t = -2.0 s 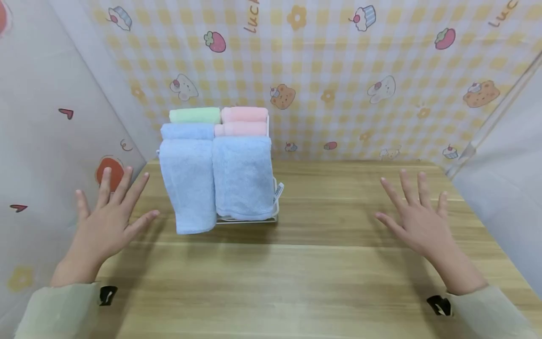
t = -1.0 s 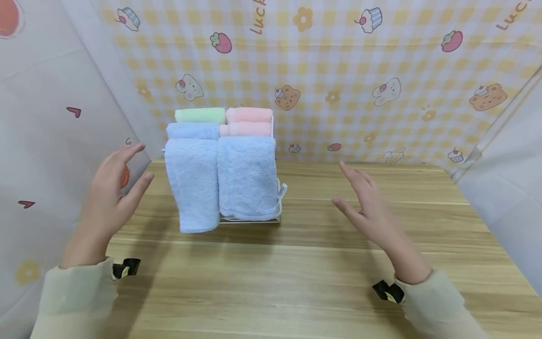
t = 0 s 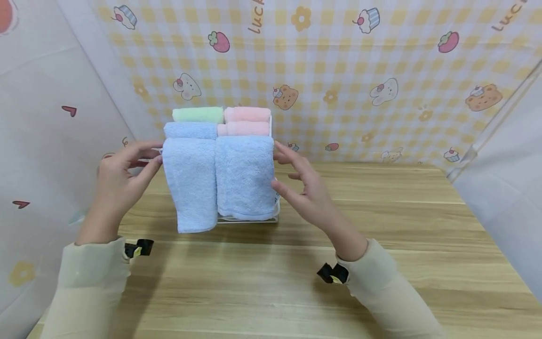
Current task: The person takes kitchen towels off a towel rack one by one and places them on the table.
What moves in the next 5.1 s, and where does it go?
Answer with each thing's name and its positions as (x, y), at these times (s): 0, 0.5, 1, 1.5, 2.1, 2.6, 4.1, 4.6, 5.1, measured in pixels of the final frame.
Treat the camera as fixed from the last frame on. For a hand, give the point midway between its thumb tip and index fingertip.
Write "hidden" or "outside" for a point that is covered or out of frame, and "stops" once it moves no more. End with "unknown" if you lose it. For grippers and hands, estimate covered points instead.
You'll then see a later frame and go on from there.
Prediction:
light blue towel: (246, 176) (246, 176) (246, 176) (248, 176) (250, 170) (259, 151) (341, 135) (335, 155) (322, 172)
right hand: (270, 163) (259, 151) (244, 149) (244, 152) (249, 145) (267, 125) (366, 110) (351, 133) (327, 146)

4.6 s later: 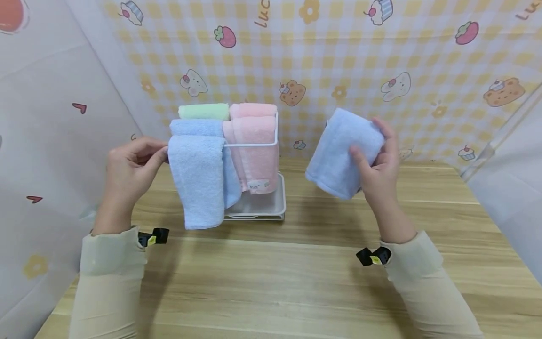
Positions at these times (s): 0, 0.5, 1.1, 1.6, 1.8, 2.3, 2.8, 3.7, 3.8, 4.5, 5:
light blue towel: (343, 153) (330, 171) (311, 177) (306, 177) (306, 177) (306, 183) (306, 187) (308, 190) (307, 190) stops
right hand: (360, 130) (335, 144) (313, 150) (308, 149) (308, 150) (310, 162) (308, 169) (307, 173) (307, 173) (314, 184) (313, 187)

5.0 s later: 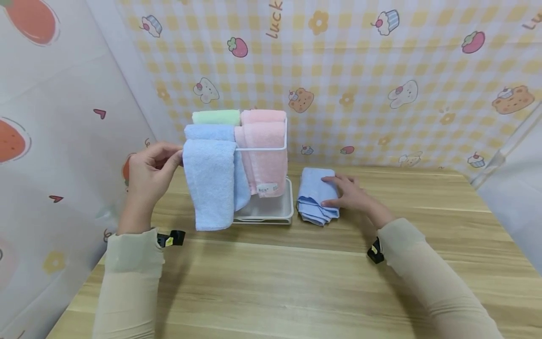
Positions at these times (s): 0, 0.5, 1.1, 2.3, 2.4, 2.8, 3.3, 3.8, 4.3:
light blue towel: (210, 184) (210, 184) (210, 184) (210, 184) (210, 184) (210, 184) (210, 184) (213, 183) (226, 177)
right hand: (320, 191) (319, 188) (306, 185) (236, 174) (232, 172) (219, 164) (208, 156) (209, 157) (227, 153)

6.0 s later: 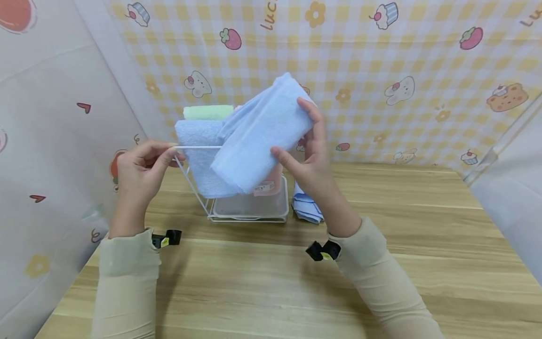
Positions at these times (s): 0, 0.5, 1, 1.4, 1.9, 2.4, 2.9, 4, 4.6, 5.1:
light blue towel: (263, 133) (275, 124) (294, 117) (318, 115) (351, 132) (361, 169) (360, 192) (353, 193) stops
right hand: (283, 124) (297, 117) (320, 110) (348, 106) (375, 111) (365, 142) (355, 165) (355, 178) (353, 177) (353, 181)

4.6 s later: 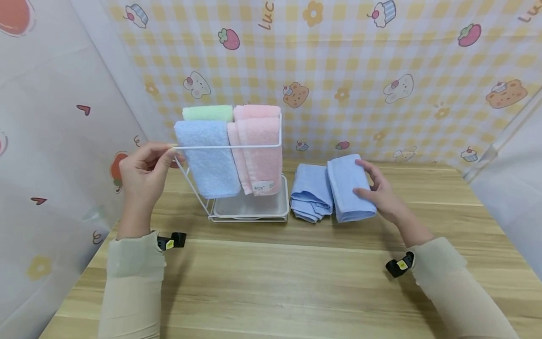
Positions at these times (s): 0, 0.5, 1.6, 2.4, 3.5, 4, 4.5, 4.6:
pink towel with label: (257, 156) (257, 156) (257, 156) (257, 156) (260, 154) (254, 145) (252, 136) (252, 135)
right hand: (352, 175) (353, 180) (346, 165) (281, 117) (259, 128) (259, 120) (263, 112) (264, 111)

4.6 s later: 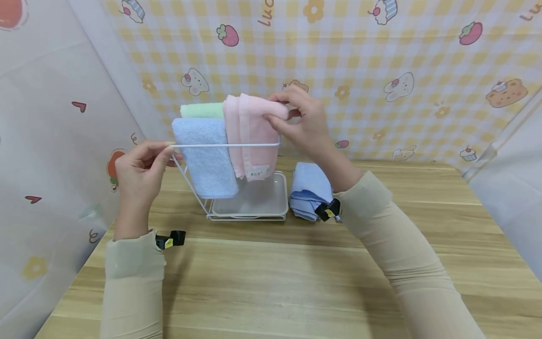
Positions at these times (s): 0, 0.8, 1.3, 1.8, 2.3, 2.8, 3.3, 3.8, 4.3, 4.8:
pink towel with label: (253, 135) (266, 123) (283, 110) (304, 105) (326, 98) (345, 126) (381, 164) (409, 189) (408, 202) (394, 193)
right hand: (263, 109) (291, 109) (318, 104) (341, 103) (362, 97) (376, 104) (399, 125) (425, 149) (417, 165) (400, 158)

